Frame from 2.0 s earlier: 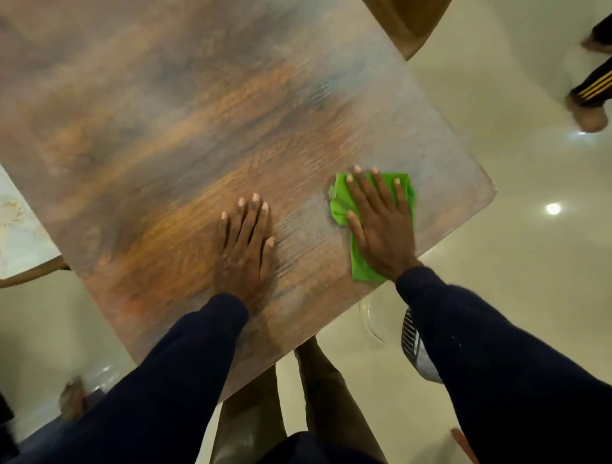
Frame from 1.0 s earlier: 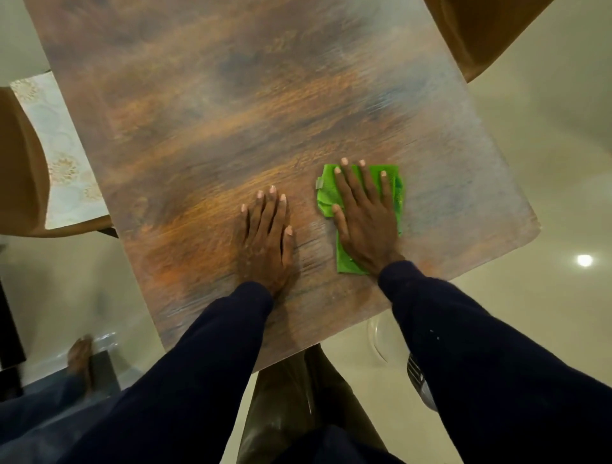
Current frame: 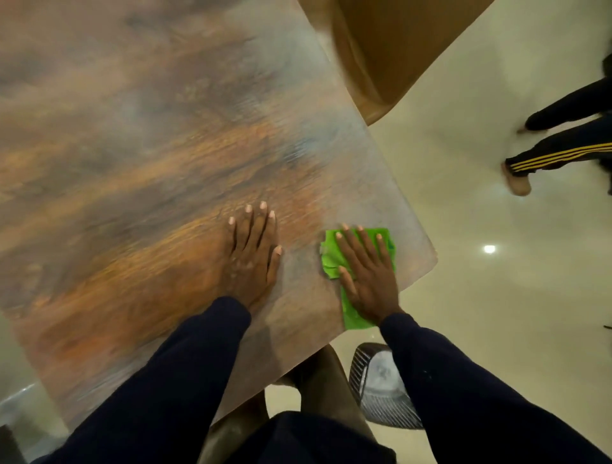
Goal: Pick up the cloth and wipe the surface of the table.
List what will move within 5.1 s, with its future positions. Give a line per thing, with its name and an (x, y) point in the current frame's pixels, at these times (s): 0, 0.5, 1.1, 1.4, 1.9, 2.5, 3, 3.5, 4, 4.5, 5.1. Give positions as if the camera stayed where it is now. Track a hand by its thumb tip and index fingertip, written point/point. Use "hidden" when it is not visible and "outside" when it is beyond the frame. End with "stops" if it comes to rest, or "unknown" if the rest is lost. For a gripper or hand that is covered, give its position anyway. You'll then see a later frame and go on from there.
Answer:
green cloth: (361, 270) (362, 189) (347, 175) (358, 238) (333, 138) (303, 108) (276, 182) (133, 147) (198, 253) (160, 207) (264, 308)
left hand: (271, 245)/(263, 212) (288, 215)/(280, 184) (279, 212)/(268, 184) (274, 218)/(257, 191) (264, 187)/(245, 158) (203, 191)/(177, 164) (93, 238)/(59, 213) (70, 246)/(33, 224) (88, 283)/(54, 262) (117, 366)/(80, 358) (155, 393)/(117, 390)
right hand: (341, 263)/(342, 232) (339, 191)/(343, 159) (324, 177)/(322, 145) (340, 246)/(327, 215) (308, 138)/(306, 104) (274, 114)/(265, 80) (260, 193)/(237, 167) (107, 158)/(84, 122) (181, 265)/(154, 237) (142, 228)/(113, 198) (252, 322)/(219, 307)

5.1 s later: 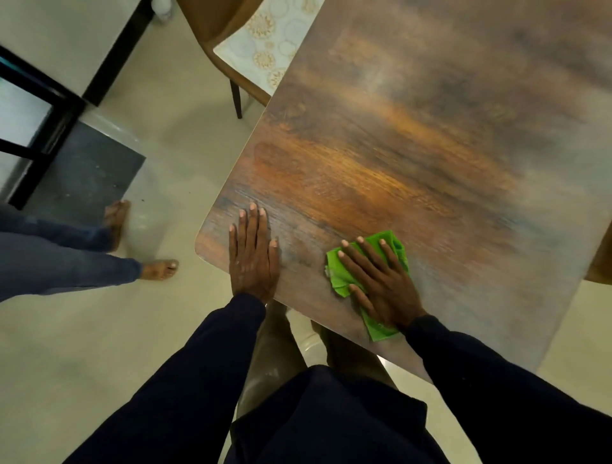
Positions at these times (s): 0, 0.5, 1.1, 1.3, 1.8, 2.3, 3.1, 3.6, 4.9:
green cloth: (371, 279) (312, 221) (312, 251) (295, 214) (323, 282) (383, 260) (420, 279) (486, 316) (550, 298)
left hand: (267, 239)/(255, 213) (236, 250)/(225, 222) (231, 241)/(224, 212) (232, 243)/(225, 215) (265, 252)/(257, 219) (304, 247)/(302, 215) (363, 266)/(370, 236) (364, 265)/(369, 235) (470, 315)/(453, 288)
right hand: (353, 277)/(349, 244) (290, 215)/(297, 183) (294, 243)/(296, 212) (276, 205)/(283, 174) (309, 280)/(321, 249) (364, 248)/(383, 220) (399, 268)/(416, 238) (465, 295)/(478, 265) (524, 294)/(523, 262)

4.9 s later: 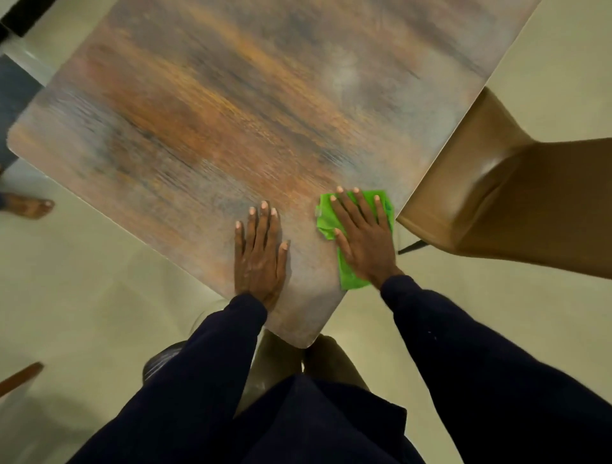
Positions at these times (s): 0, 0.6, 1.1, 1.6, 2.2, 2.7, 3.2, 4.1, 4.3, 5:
green cloth: (357, 232) (370, 196) (384, 159) (417, 72) (446, 76) (392, 168) (317, 197) (267, 272) (296, 271) (209, 238)
left hand: (280, 240)/(266, 211) (288, 193)/(274, 165) (321, 165)/(304, 138) (357, 141)/(341, 114) (350, 140)/(335, 117) (300, 198)/(280, 178) (254, 248)/(232, 227) (205, 249)/(182, 225) (199, 244)/(173, 219) (136, 178)/(108, 150)
right hand: (335, 227)/(337, 195) (350, 193)/(346, 162) (370, 157)/(363, 127) (397, 68)/(396, 38) (424, 71)/(421, 43) (378, 178)/(361, 151) (294, 200)/(288, 168) (249, 276)/(243, 241) (274, 265)/(269, 233) (189, 238)/(189, 209)

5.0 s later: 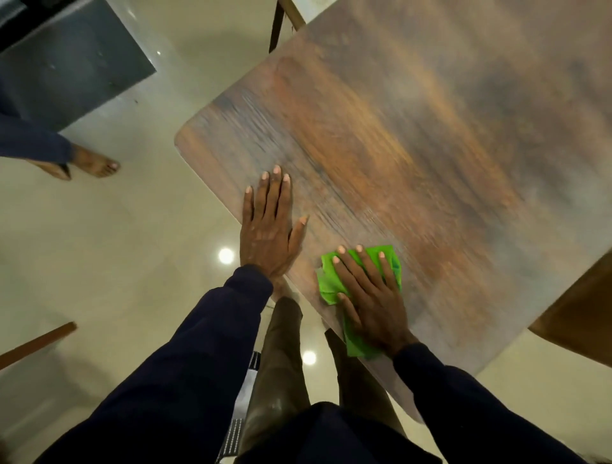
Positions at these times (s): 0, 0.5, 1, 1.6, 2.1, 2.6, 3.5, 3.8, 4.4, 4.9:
green cloth: (361, 295) (313, 190) (312, 183) (307, 227) (310, 118) (359, 261) (385, 282) (448, 262) (410, 330) (506, 257)
left hand: (299, 212)/(278, 177) (243, 164)/(222, 128) (216, 163)/(193, 129) (230, 139)/(217, 107) (235, 138)/(228, 106) (302, 172)/(296, 132) (334, 196)/(339, 163) (334, 196)/(339, 162) (349, 220)/(356, 184) (423, 240)/(436, 209)
right hand: (339, 289)/(340, 256) (288, 188)/(301, 154) (290, 174)/(293, 140) (284, 224)/(280, 188) (289, 107)/(296, 74) (337, 251)/(348, 218) (369, 276)/(380, 243) (430, 247)/(445, 219) (392, 316)/(405, 284) (490, 242)/(517, 220)

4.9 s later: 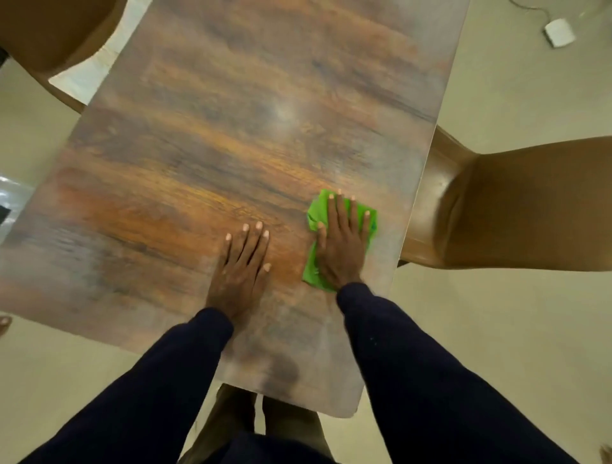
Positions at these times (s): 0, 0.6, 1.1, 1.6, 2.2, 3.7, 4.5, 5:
green cloth: (338, 235) (373, 181) (379, 225) (356, 163) (346, 230) (24, 246) (47, 209) (114, 101)
left hand: (264, 258)/(260, 227) (279, 192)/(280, 162) (277, 192)/(280, 162) (272, 187)/(273, 160) (216, 239)/(213, 210) outside outside outside/(19, 16)
right hand: (319, 230)/(331, 201) (358, 169)/(372, 146) (363, 216)/(370, 189) (335, 160)/(344, 134) (320, 221)/(328, 193) outside (28, 196)/(47, 168) (109, 89)/(126, 71)

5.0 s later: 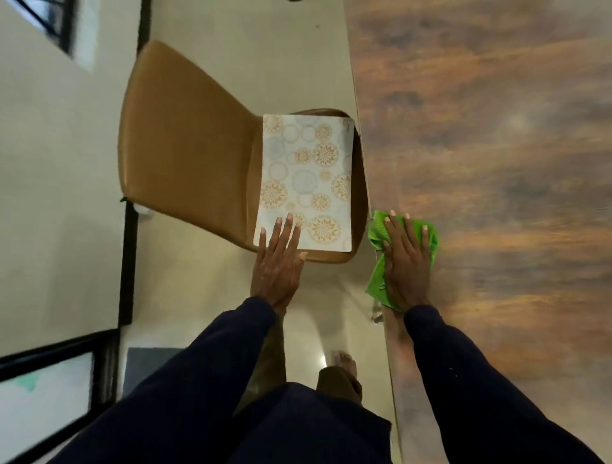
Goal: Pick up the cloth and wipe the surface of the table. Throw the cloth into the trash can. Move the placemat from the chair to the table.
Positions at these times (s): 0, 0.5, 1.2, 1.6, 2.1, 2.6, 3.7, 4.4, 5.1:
green cloth: (402, 255) (387, 236) (441, 385) (446, 452) (475, 463) (510, 462) outside outside outside
left hand: (298, 249)/(292, 222) (303, 198)/(311, 174) (381, 296)/(404, 277) (400, 358)/(425, 341) (438, 388)/(465, 371) (474, 395)/(491, 369) outside outside outside
right hand: (389, 246)/(391, 221) (379, 242)/(385, 212) (444, 362)/(473, 356) (448, 434)/(478, 425) (478, 443)/(508, 434) (507, 442)/(537, 425) outside outside outside

